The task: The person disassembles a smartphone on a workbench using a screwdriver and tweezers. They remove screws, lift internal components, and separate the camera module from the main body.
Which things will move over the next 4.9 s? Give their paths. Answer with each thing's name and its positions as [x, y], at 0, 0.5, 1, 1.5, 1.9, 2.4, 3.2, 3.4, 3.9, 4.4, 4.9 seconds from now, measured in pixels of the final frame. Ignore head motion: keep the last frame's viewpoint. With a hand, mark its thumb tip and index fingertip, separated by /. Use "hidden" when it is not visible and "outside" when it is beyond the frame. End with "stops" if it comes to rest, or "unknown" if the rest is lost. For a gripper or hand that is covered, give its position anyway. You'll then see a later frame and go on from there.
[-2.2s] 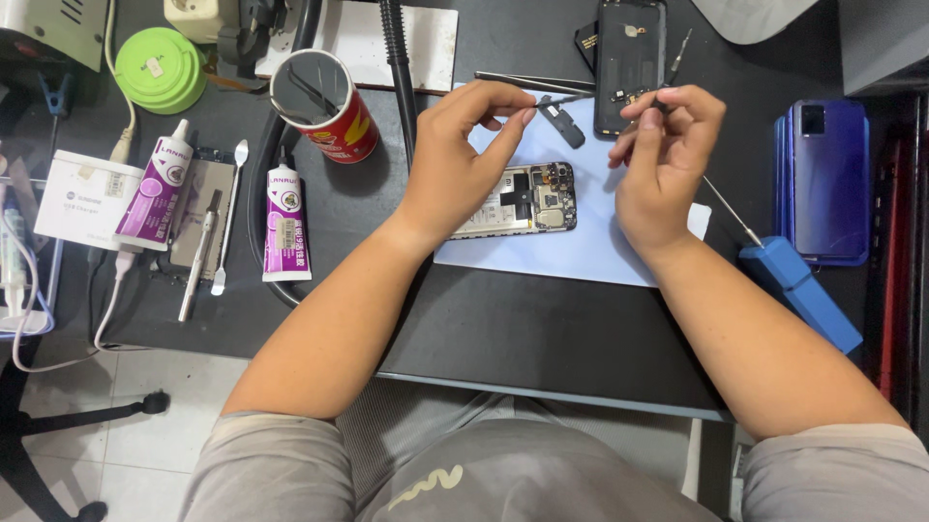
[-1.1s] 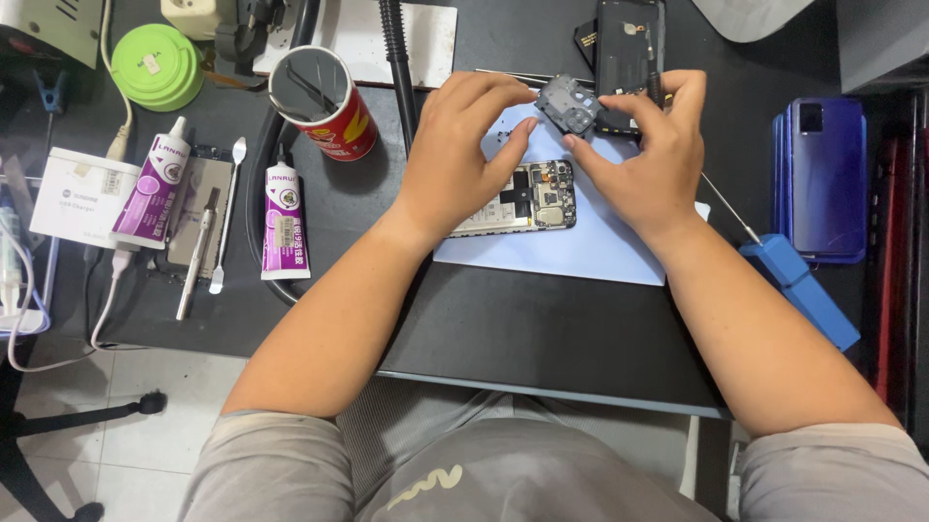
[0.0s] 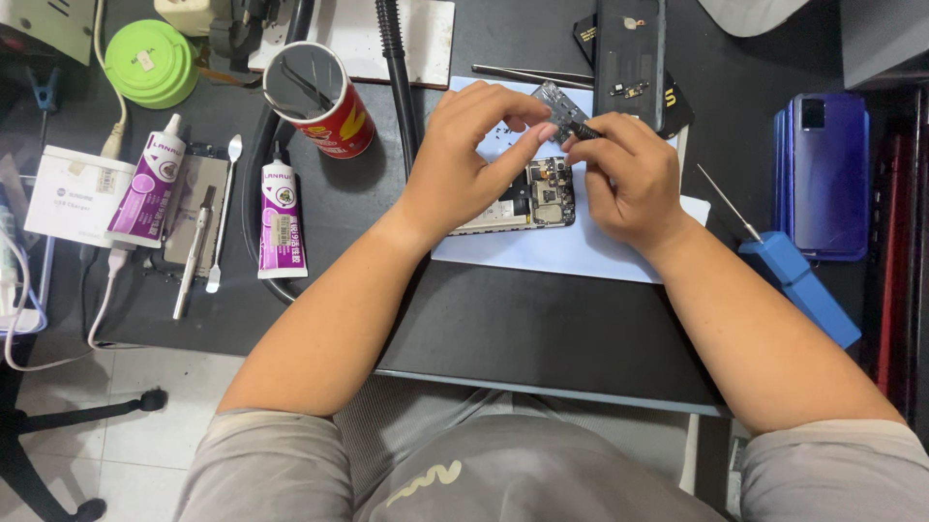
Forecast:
opened smartphone body: [508, 197] [508, 197] [510, 195] [524, 178] [485, 128] [494, 143] [495, 141] [496, 142] [511, 153] [518, 163] [518, 171]
red-capped precision screwdriver: [584, 132] [580, 135] [626, 97] [620, 105] [582, 155] [577, 166] stops
phone motherboard: [549, 193] [549, 193] [549, 193] [562, 162] [486, 56] [506, 75] [504, 75] [505, 76] [533, 94] [547, 111] [548, 123]
left hand: [549, 130]/[541, 115] [539, 126]/[535, 115] [522, 237]/[526, 143] [537, 212]/[524, 136] [512, 97]/[494, 76] [511, 112]/[494, 86] [525, 101]/[508, 56] [528, 105]/[511, 54] [547, 145]/[531, 60] [547, 167]/[538, 89] [537, 185]/[537, 110]
right hand: [593, 159]/[574, 156] [586, 162]/[572, 161] [627, 123]/[610, 121] [609, 110]/[620, 82] [564, 158]/[568, 127] [551, 174]/[554, 154] [576, 149]/[590, 127] [601, 116]/[619, 109] [578, 132]/[598, 99] [584, 133]/[592, 106] [588, 129]/[593, 124]

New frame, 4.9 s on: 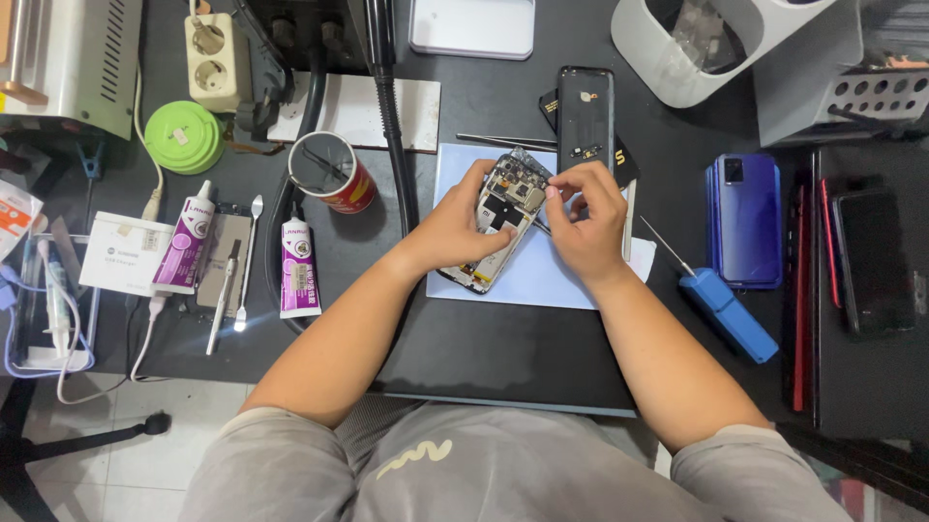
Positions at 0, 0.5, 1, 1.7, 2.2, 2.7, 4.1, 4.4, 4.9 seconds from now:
opened smartphone body: [495, 222] [493, 225] [492, 227] [492, 230] [493, 236] [493, 241] [477, 210] stops
long metal tweezers: [509, 141] [509, 141] [509, 141] [509, 141] [509, 141] [509, 141] [504, 129] [504, 111] [619, 88]
phone motherboard: [518, 184] [517, 185] [518, 186] [518, 190] [518, 197] [518, 203] [491, 161] [493, 162] [500, 168]
left hand: [511, 232]/[509, 171] [511, 233]/[509, 173] [510, 233]/[508, 174] [510, 240]/[508, 174] [509, 247]/[510, 182] [509, 253]/[517, 196] [509, 208]/[495, 136] [511, 204]/[495, 131] [509, 213]/[496, 146]
right hand: [550, 187]/[554, 184] [548, 188]/[554, 182] [548, 191]/[553, 189] [536, 197]/[539, 188] [534, 197]/[541, 194] [533, 200]/[544, 201] [521, 127]/[509, 117] [498, 106]/[493, 91] [587, 81]/[585, 64]

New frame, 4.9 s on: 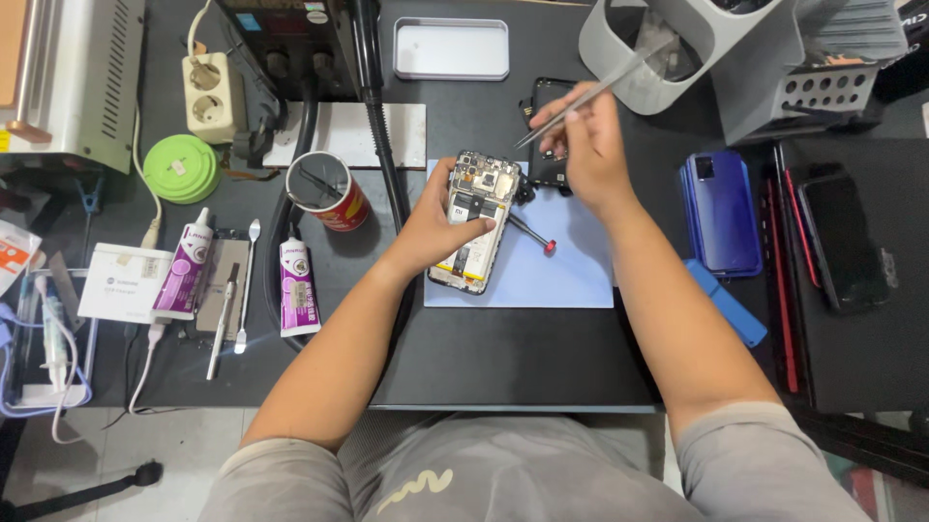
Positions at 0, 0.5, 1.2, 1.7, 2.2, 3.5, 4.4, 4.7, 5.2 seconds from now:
opened smartphone body: [473, 223] [479, 233] [484, 239] [485, 242] stops
long metal tweezers: [592, 93] [619, 174] [622, 168] [617, 168] [607, 168] [596, 162] [608, 166] stops
phone motherboard: [488, 177] [496, 190] [501, 200] [502, 203] [504, 208] [505, 216] [504, 212] stops
left hand: [500, 219]/[483, 157] [505, 233]/[491, 176] [511, 237]/[494, 186] [514, 242]/[492, 192] [517, 248]/[496, 194] [515, 255]/[497, 198] [516, 252]/[496, 196] stops
right hand: [562, 90]/[558, 75] [579, 179]/[593, 158] [568, 171]/[589, 155] [554, 183]/[573, 165] [543, 188]/[563, 169] [540, 195]/[554, 178] [550, 187]/[567, 172] stops

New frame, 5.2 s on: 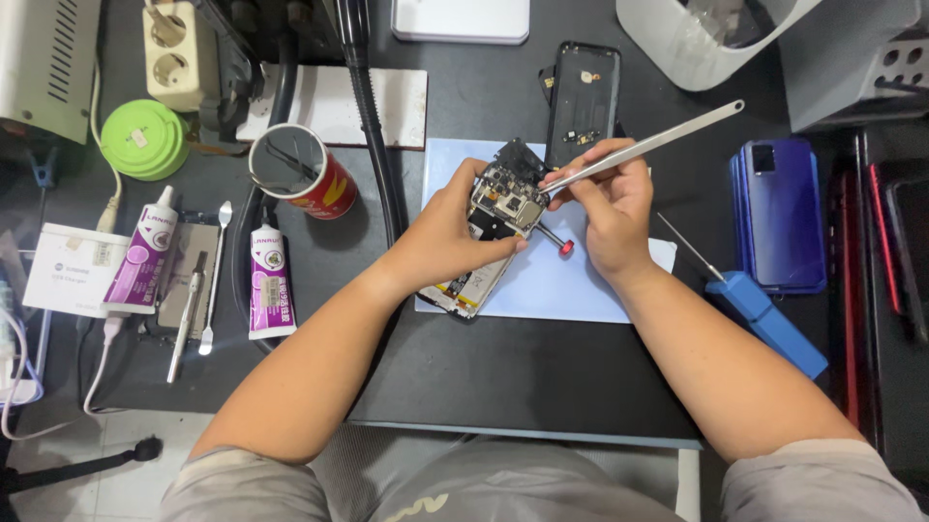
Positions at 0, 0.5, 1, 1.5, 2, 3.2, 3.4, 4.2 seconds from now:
long metal tweezers: [643, 146] [648, 147] [672, 145] [663, 151] [664, 187] [637, 143] [625, 144] [616, 141]
tiny camera module: hidden hidden [557, 171] [553, 172] [571, 136] stops
right hand: [576, 175]/[590, 155] [582, 170]/[598, 151] [601, 161]/[630, 136] [586, 156]/[609, 148] [599, 154]/[612, 148] [576, 170]/[587, 148] [578, 171]/[585, 149] [580, 174]/[579, 147]

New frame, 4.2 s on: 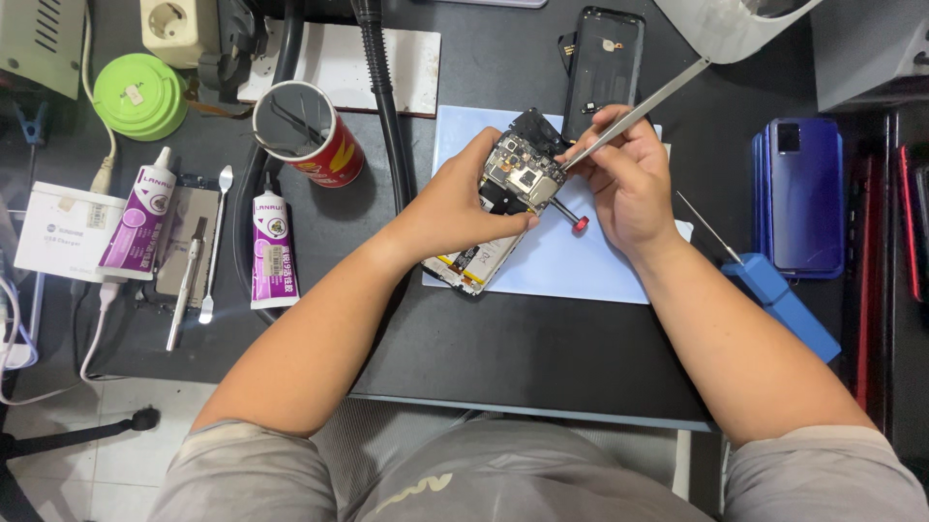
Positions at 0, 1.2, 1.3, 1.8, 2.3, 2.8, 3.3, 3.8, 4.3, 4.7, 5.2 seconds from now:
opened smartphone body: [493, 213] [493, 212] [494, 210] [495, 218] [503, 248] [509, 262] stops
long metal tweezers: [636, 113] [658, 112] [640, 133] [666, 130] [705, 111] [701, 108] [686, 158] [651, 197] [719, 155] [671, 158] [648, 178]
phone motherboard: [525, 170] [525, 162] [525, 159] [556, 139] [593, 98] [588, 99] [556, 139] [531, 162] [528, 140] [513, 140] [517, 149]
left hand: [532, 222]/[516, 165] [530, 202]/[518, 157] [528, 198]/[514, 153] [539, 238]/[500, 142] [523, 280]/[542, 196] [516, 300]/[575, 228] [549, 228]/[530, 178] [522, 182]/[513, 136] [504, 148]/[497, 148] [500, 146]/[488, 136] [506, 156]/[490, 141]
right hand: [597, 147]/[597, 119] [599, 173]/[626, 140] [569, 191]/[608, 159] [578, 151]/[623, 158] [606, 129]/[650, 136] [601, 130]/[644, 134] [580, 150]/[637, 162] [559, 174]/[613, 186] [697, 152]/[647, 160] [617, 137]/[620, 133] [592, 143]/[592, 135]

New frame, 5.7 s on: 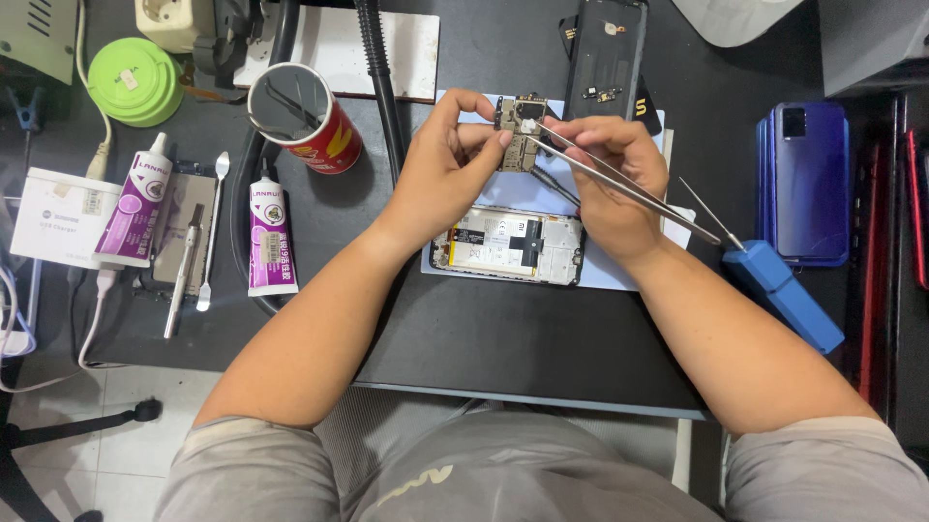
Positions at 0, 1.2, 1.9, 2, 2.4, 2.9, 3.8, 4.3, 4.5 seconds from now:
long metal tweezers: [624, 184] [624, 187] [624, 192] [624, 192] [626, 196] [669, 186] [693, 142] [685, 141] [698, 136]
right hand: [568, 154]/[579, 141] [563, 155]/[577, 149] [564, 158]/[578, 153] [563, 158]/[577, 153] [566, 159]/[582, 151] [616, 134]/[645, 129] [597, 124]/[631, 104] [580, 135]/[616, 123] [587, 129]/[624, 118]

